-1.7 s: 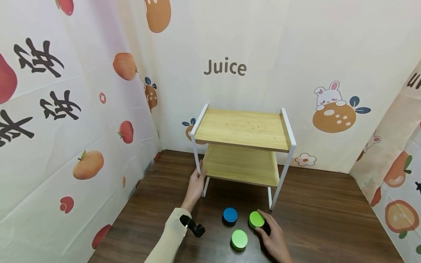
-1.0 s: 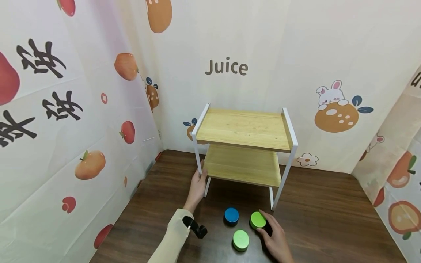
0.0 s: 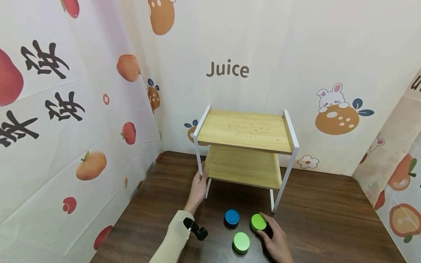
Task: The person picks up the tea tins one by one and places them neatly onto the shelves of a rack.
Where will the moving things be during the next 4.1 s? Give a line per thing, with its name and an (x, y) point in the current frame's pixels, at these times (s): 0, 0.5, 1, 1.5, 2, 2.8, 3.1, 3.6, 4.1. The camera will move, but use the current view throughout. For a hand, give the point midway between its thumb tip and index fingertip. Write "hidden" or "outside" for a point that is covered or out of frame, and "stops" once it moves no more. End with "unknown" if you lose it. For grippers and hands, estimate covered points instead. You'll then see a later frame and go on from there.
green round tea tin: (259, 223) (258, 223) (259, 222) (256, 213) (250, 204) (236, 189) (230, 185) (218, 170) (208, 150)
right hand: (259, 223) (260, 224) (260, 222) (257, 214) (250, 205) (237, 189) (231, 185) (217, 169) (208, 149)

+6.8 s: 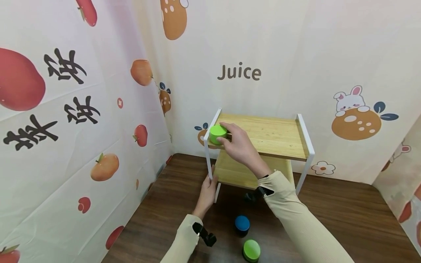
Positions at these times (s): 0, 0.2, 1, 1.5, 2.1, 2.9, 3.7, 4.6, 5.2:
right hand: (218, 131) (218, 131) (221, 129) (231, 131) (257, 169) (262, 225) unknown

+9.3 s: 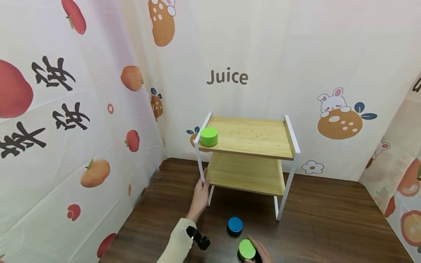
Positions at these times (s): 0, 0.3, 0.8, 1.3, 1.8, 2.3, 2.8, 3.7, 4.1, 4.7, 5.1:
green round tea tin: (247, 250) (247, 250) (247, 250) (247, 251) (247, 251) (247, 251) (249, 243) (248, 217) (246, 210) (243, 198) (240, 192)
right hand: (244, 251) (245, 250) (245, 251) (245, 250) (245, 250) (245, 251) (247, 243) (247, 217) (245, 210) (242, 198) (239, 192)

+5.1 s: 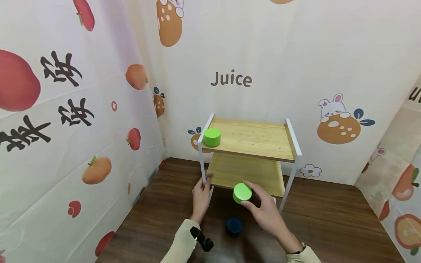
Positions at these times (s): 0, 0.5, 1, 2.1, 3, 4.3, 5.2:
green round tea tin: (242, 193) (239, 189) (239, 182) (241, 154) (248, 142) stops
right hand: (241, 193) (238, 188) (239, 181) (242, 153) (248, 140) stops

